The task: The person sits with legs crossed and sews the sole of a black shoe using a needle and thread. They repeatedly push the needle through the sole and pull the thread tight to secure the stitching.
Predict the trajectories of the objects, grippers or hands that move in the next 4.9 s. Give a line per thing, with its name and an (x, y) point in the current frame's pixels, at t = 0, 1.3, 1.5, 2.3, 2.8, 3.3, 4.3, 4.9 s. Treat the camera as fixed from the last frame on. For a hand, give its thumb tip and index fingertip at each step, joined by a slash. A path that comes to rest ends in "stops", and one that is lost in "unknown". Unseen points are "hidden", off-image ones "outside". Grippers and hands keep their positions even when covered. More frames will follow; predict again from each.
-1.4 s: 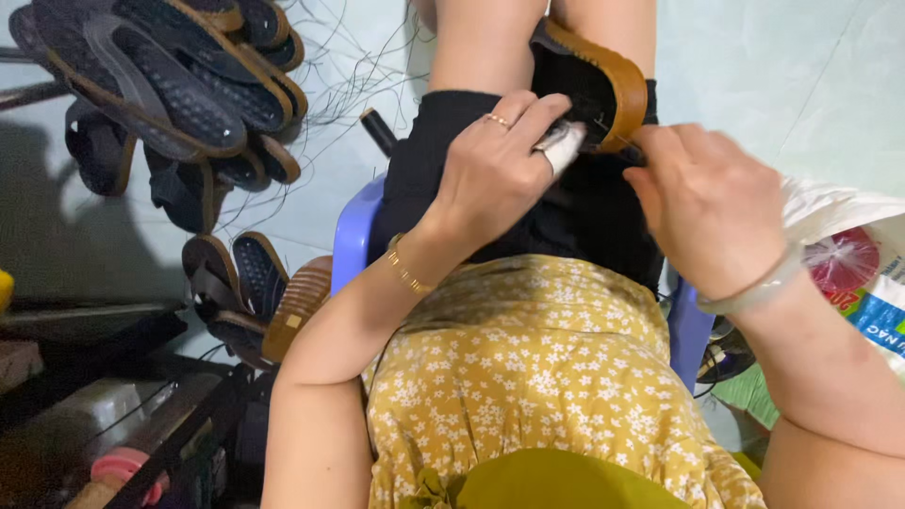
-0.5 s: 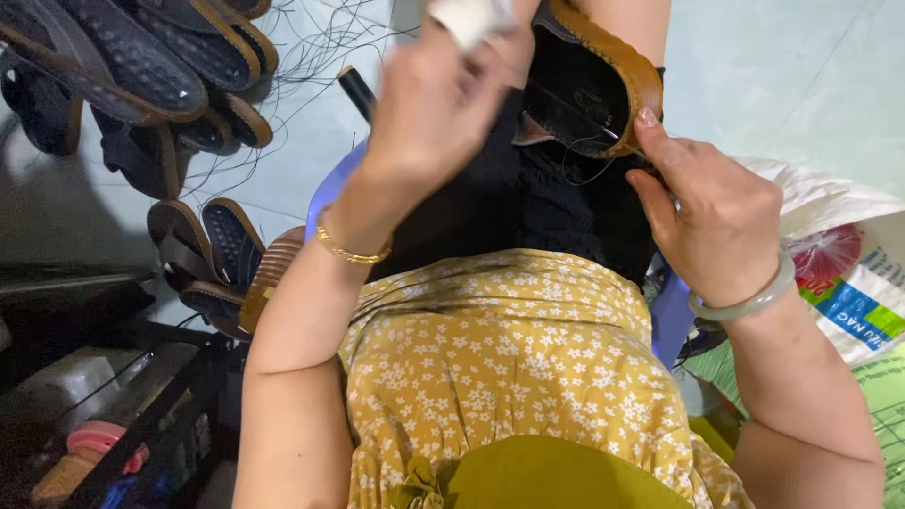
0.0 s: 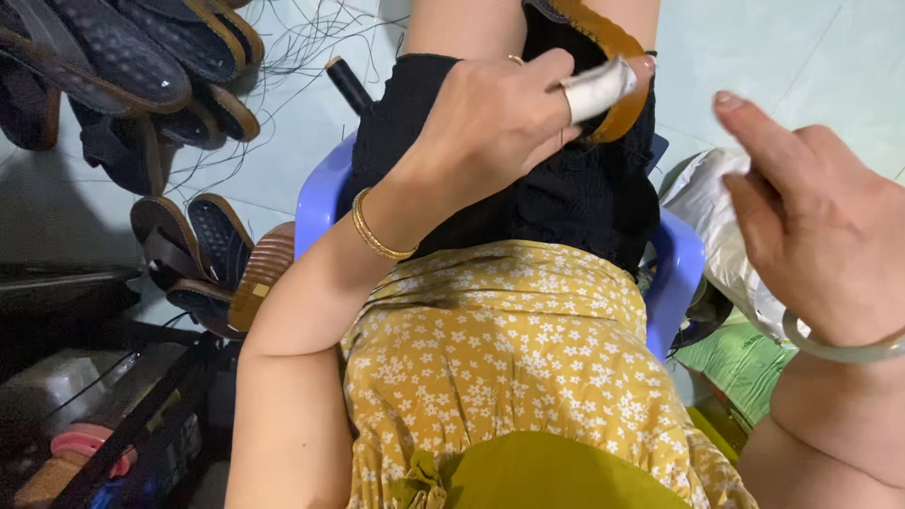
black shoe with tan sole: (601, 59) (612, 87) (616, 89) (612, 85) (609, 79) (607, 89) (586, 78) (586, 78)
sewing awl with wooden handle: (756, 173) (648, 153) (648, 154) (642, 136) (646, 136) (640, 151) (734, 243) (742, 225)
black sewing thread: (679, 133) (416, 60) (416, 60) (416, 60) (506, 90) (591, 118) (517, 30) (673, 141)
left hand: (578, 128)/(631, 75) (603, 158)/(638, 49) (608, 156)/(641, 41) (605, 148)/(639, 43) (563, 119)/(576, 109) (586, 151)/(556, 164) unknown
right hand: (738, 176)/(735, 111) (656, 179)/(647, 132) (656, 169)/(646, 130) (640, 153)/(654, 136) (641, 151)/(657, 127) (638, 161)/(638, 117) (744, 224)/(717, 232) (695, 216)/(715, 148)

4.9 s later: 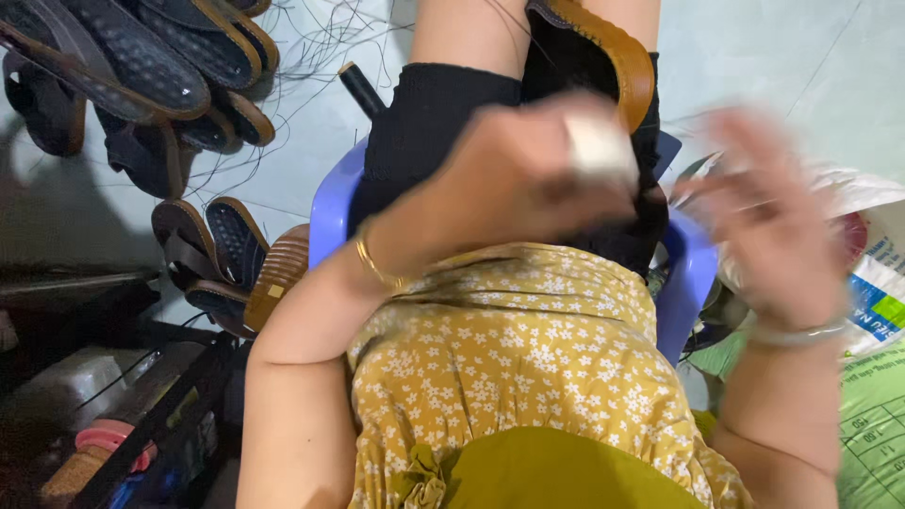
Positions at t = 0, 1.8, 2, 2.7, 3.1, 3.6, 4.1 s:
black shoe with tan sole: (594, 59) (594, 59) (613, 79) (607, 82) (589, 58) (597, 76) (602, 85)
sewing awl with wooden handle: (749, 212) (684, 158) (698, 154) (670, 137) (637, 114) (645, 131) (643, 144)
black sewing thread: (676, 127) (546, 104) (593, 142) (593, 142) (586, 139) (576, 134) (587, 137)
left hand: (627, 215)/(627, 174) (490, 9)/outside (607, 168)/(625, 31) (610, 147)/(617, 37) (594, 126)/(605, 17) (575, 122)/(590, 116) (585, 111)/(605, 96)
right hand: (701, 205)/(720, 135) (685, 178)/(658, 127) (698, 178)/(666, 119) (659, 160)/(642, 126) (629, 136)/(616, 104) (655, 153)/(636, 86) (644, 158)/(635, 110)

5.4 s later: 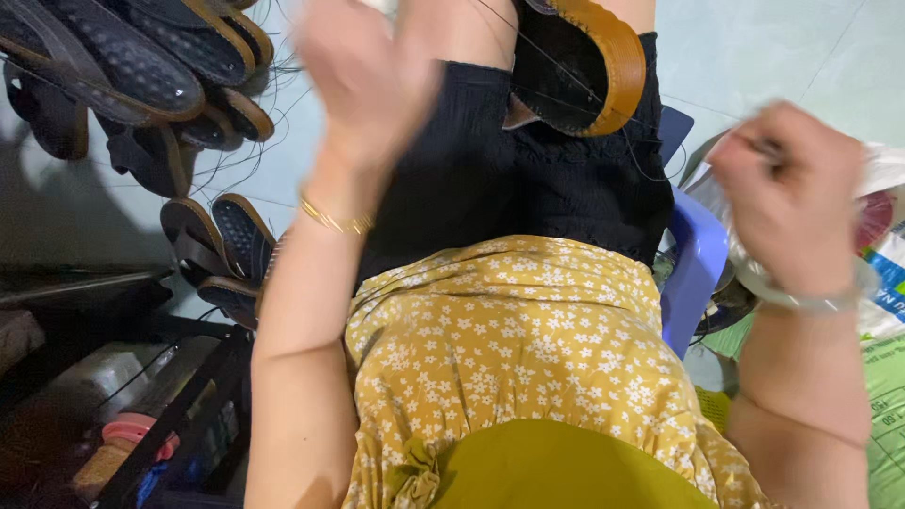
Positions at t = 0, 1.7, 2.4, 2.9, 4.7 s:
black shoe with tan sole: (580, 64) (580, 64) (580, 64) (606, 59) (607, 85)
sewing awl with wooden handle: (764, 150) hidden (707, 122) (700, 128) hidden
black sewing thread: (544, 57) (697, 95) (561, 87) (576, 98) hidden
left hand: (422, 1)/(381, 77) outside/(480, 27) (514, 81)/(489, 21) (610, 140)/(571, 49) (589, 99)/(576, 94)
right hand: (719, 148)/(726, 165) outside/(810, 132) (707, 146)/(665, 87) (707, 142)/(663, 87) unknown

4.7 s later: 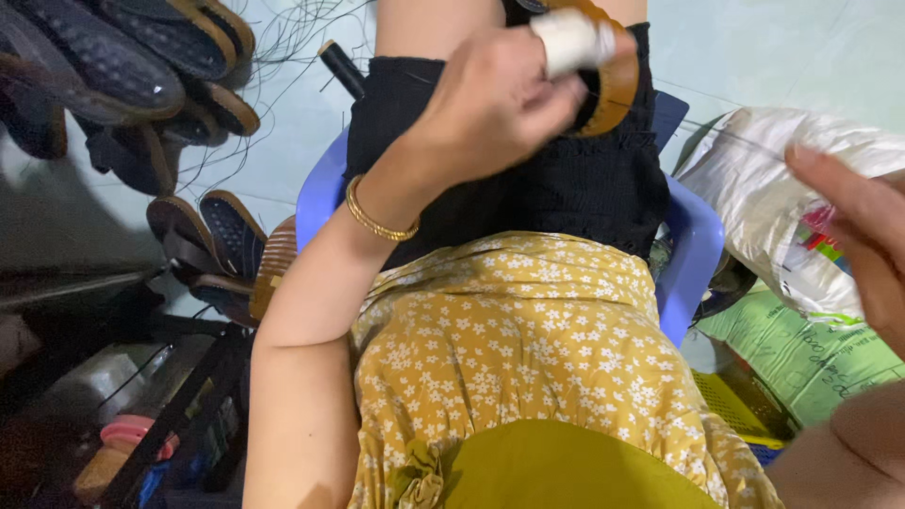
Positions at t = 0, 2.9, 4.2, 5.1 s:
black shoe with tan sole: (597, 78) (564, 44) (570, 58) (593, 64)
sewing awl with wooden handle: hidden hidden (664, 16) (653, 149)
black sewing thread: hidden (542, 82) (495, 136) (438, 123)
left hand: (578, 93)/(565, 89) outside/(34, 38) (170, 113)/(118, 89) (585, 139)/(592, 20)

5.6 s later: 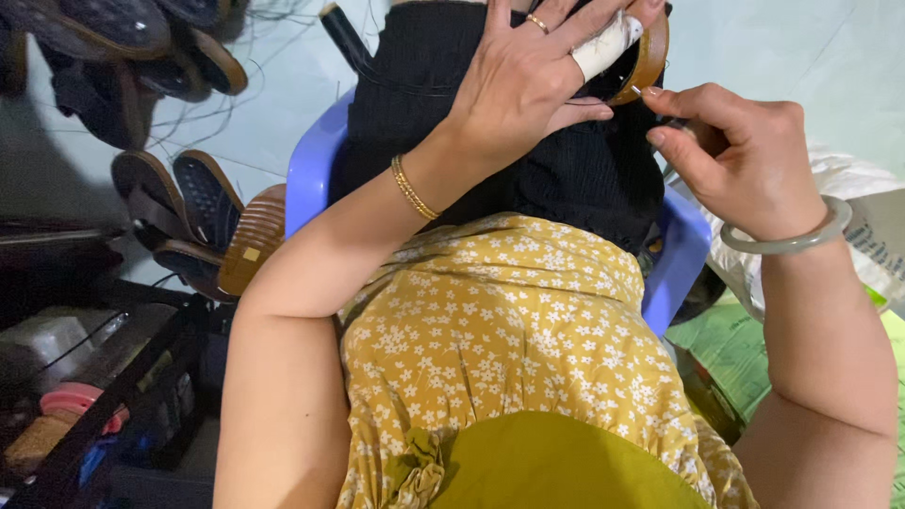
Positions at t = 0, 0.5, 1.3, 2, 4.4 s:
black shoe with tan sole: (629, 57) (619, 53) (647, 80) (617, 56) (617, 56)
sewing awl with wooden handle: (686, 124) (669, 127) hidden hidden (749, 131)
black sewing thread: (417, 89) hidden hidden (590, 79) hidden
left hand: (608, 123)/(627, 21) (602, 188)/(618, 155) (624, 113)/(611, 80) outside/(437, 31) unknown
right hand: (655, 135)/(655, 106) (663, 148)/(665, 91) (712, 202)/(701, 143) (730, 172)/(712, 189) (742, 157)/(722, 87)

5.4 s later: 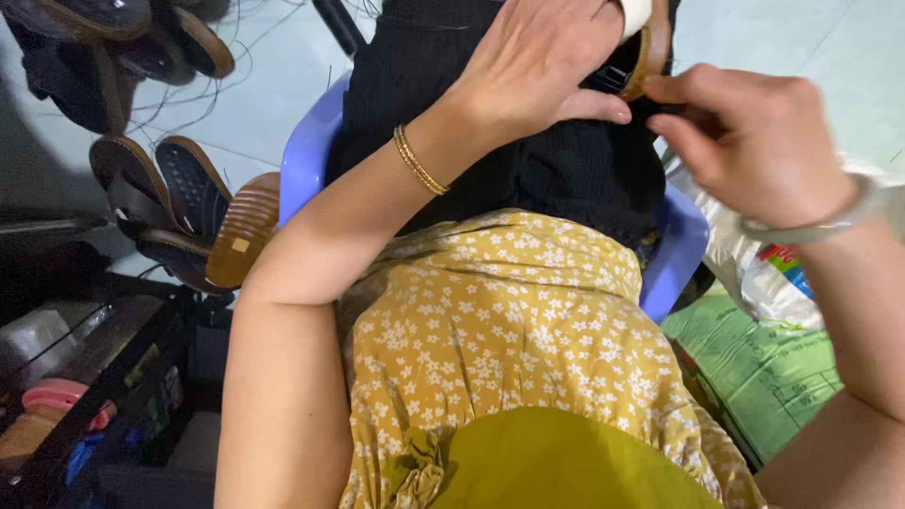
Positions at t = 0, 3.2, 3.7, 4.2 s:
black shoe with tan sole: (633, 54) (615, 60) (615, 60) (624, 63)
sewing awl with wooden handle: (690, 116) (783, 149) (716, 110) (665, 81)
black sewing thread: hidden (646, 120) (616, 98) hidden
right hand: (659, 132)/(658, 104) (825, 105)/(783, 161) (852, 9)/(816, 19) (626, 65)/outside

